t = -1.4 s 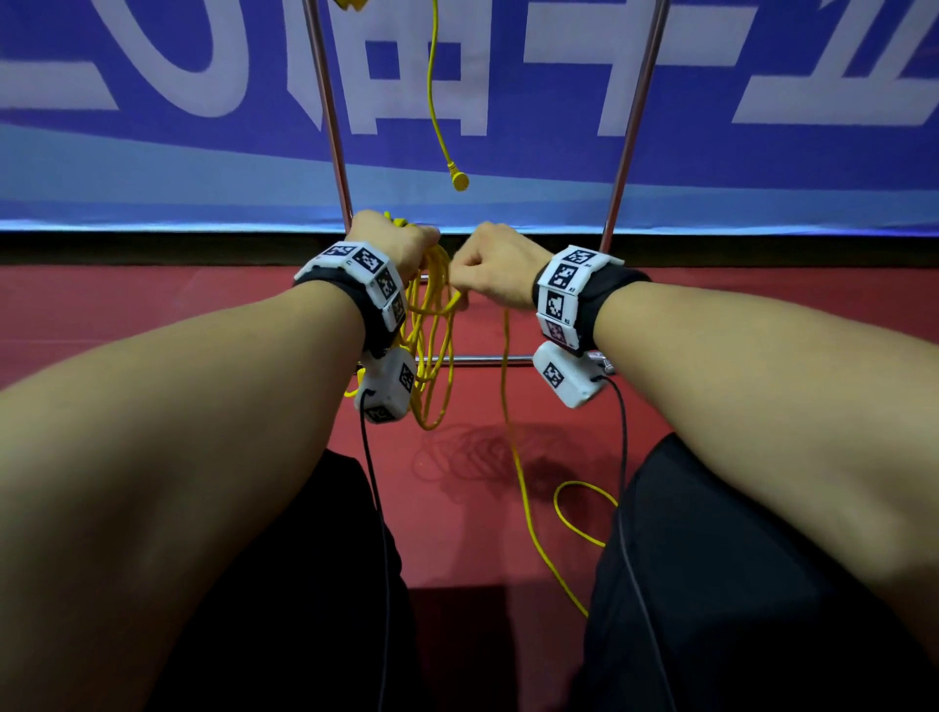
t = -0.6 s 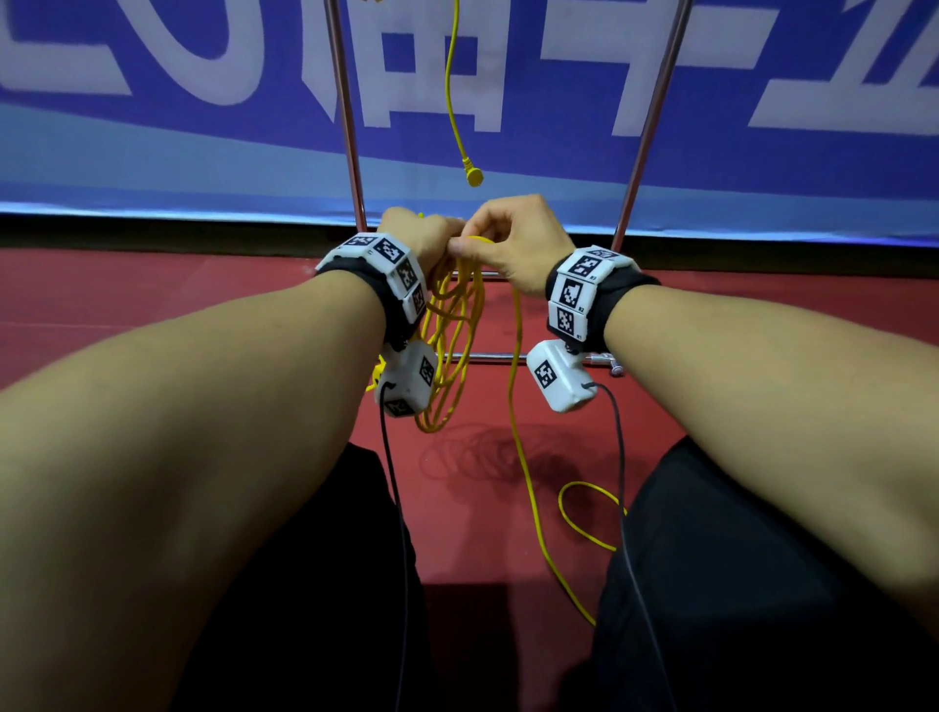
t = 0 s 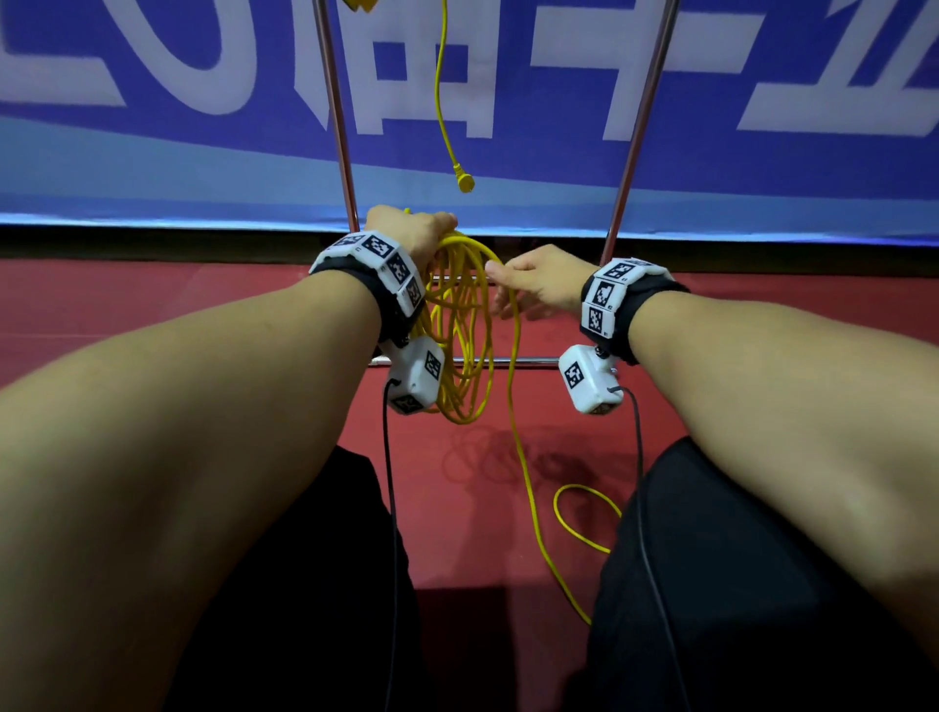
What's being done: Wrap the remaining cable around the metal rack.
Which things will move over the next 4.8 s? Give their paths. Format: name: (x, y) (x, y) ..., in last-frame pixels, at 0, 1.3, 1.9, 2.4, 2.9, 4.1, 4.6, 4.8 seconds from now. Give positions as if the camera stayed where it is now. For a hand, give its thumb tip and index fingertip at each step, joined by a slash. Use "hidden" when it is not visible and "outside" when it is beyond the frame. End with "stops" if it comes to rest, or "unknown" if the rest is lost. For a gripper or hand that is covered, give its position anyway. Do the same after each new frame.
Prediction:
yellow extension cable: (459, 329) (454, 331) (460, 348) (458, 332) (454, 348) (451, 349) (460, 335) (455, 323)
left hand: (457, 208)/(434, 233) (455, 216)/(433, 242) (465, 227)/(442, 245) (457, 204)/(420, 235) (459, 217)/(436, 248) (457, 218)/(423, 243) (468, 205)/(437, 231) (454, 199)/(425, 230)
right hand: (480, 263)/(500, 302) (493, 241)/(516, 280) (455, 248)/(478, 271) (471, 244)/(497, 297) (468, 226)/(521, 262) (470, 244)/(516, 268) (465, 231)/(490, 269) (486, 248)/(509, 299)

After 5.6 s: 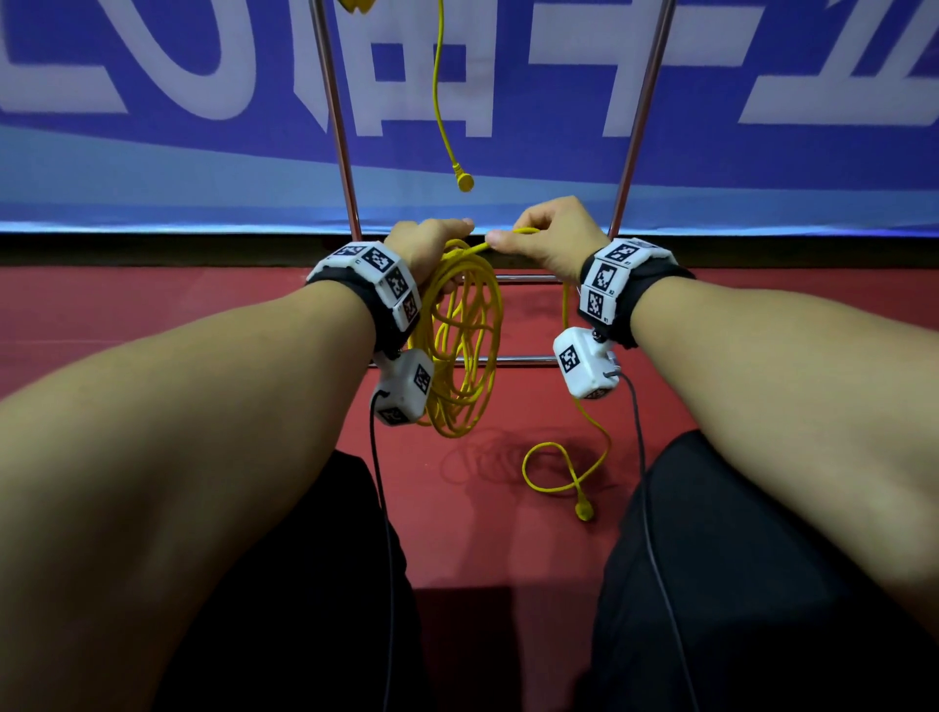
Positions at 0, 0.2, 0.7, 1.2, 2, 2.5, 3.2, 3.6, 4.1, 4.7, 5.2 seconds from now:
yellow extension cable: (461, 338) (471, 336) (461, 322) (456, 338) (468, 347) (468, 329) (472, 348) (456, 316) (431, 315) (449, 339) (464, 344)
left hand: (469, 218)/(451, 253) (468, 186)/(440, 233) (462, 202)/(435, 229) (466, 221)/(440, 248) (485, 267)/(467, 271) (476, 249)/(453, 233) (493, 259)/(468, 261) (457, 220)/(432, 225) (422, 212)/(408, 221) (442, 225)/(431, 240) (465, 204)/(447, 237)
right hand: (485, 235)/(516, 253) (454, 228)/(487, 235) (487, 274)/(505, 285) (521, 217)/(521, 244) (485, 253)/(491, 243) (503, 239)/(518, 278) (476, 235)/(500, 258) (512, 256)/(544, 298) (507, 269)/(523, 281) (463, 239)/(459, 227) (451, 225)/(496, 249)

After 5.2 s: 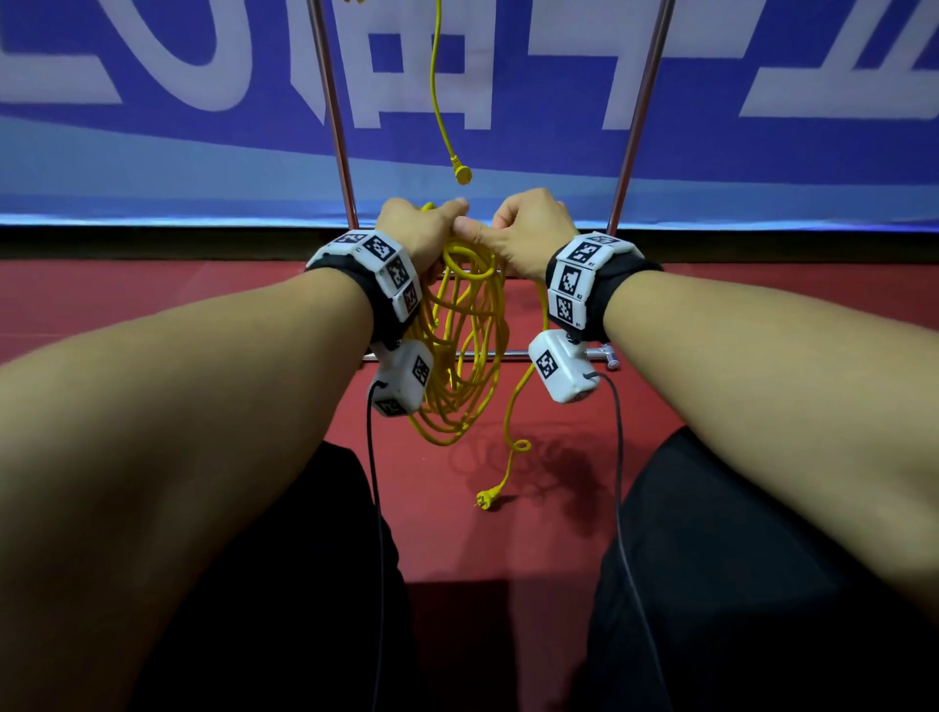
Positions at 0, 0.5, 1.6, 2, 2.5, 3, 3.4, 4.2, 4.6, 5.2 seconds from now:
yellow extension cable: (461, 338) (446, 320) (463, 339) (450, 327) (450, 344) (456, 344) (439, 319) (422, 349) (443, 350) (444, 322)
left hand: (462, 196)/(443, 229) (442, 184)/(416, 220) (470, 193)/(440, 226) (466, 196)/(425, 221) (463, 203)/(437, 247) (449, 191)/(413, 224) (426, 179)/(395, 223) (437, 221)/(421, 249) (444, 202)/(424, 237) (443, 187)/(410, 218)
right hand: (448, 216)/(493, 242) (507, 217)/(515, 269) (435, 247)/(471, 251) (468, 270)/(490, 300) (462, 239)/(482, 248) (453, 252)/(467, 249) (467, 257)/(485, 283) (479, 244)/(504, 269) (436, 242)/(463, 272) (494, 216)/(525, 251)

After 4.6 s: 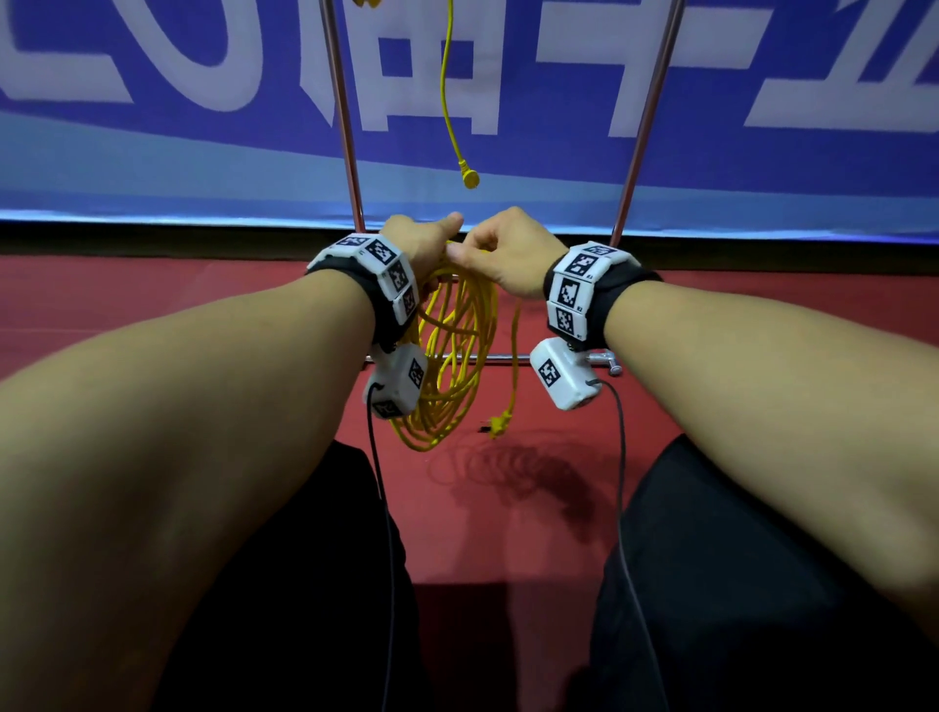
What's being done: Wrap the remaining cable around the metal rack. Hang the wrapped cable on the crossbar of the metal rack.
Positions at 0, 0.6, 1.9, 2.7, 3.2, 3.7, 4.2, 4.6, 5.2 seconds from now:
yellow extension cable: (450, 352) (452, 325) (452, 330) (455, 335) (489, 321) (500, 311) (522, 283) (541, 221) (564, 40)
left hand: (455, 206)/(433, 240) (454, 191)/(419, 221) (451, 181)/(428, 218) (473, 287)/(458, 262) (482, 275)/(494, 240) (477, 233)/(473, 190) (502, 207)/(499, 203) (511, 147)/(503, 136) outside
right hand: (447, 245)/(473, 275) (504, 221)/(534, 255) (498, 225)/(510, 262) (483, 279)/(485, 248) (486, 277)/(502, 258) (519, 247)/(528, 249) (547, 207)/(550, 202) (577, 137)/(583, 136) outside

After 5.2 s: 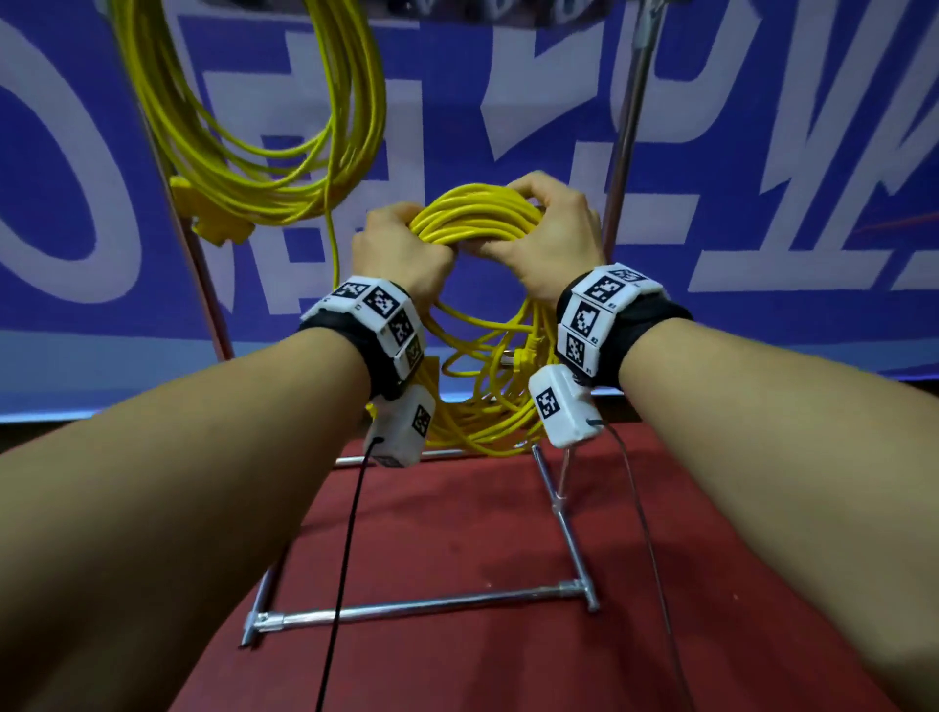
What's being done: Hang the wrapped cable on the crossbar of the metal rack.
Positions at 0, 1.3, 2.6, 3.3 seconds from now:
yellow extension cable: (478, 320) (493, 57) (497, 77) (495, 72)
left hand: (443, 246)/(439, 249) outside outside outside
right hand: (458, 234)/(496, 207) outside outside outside

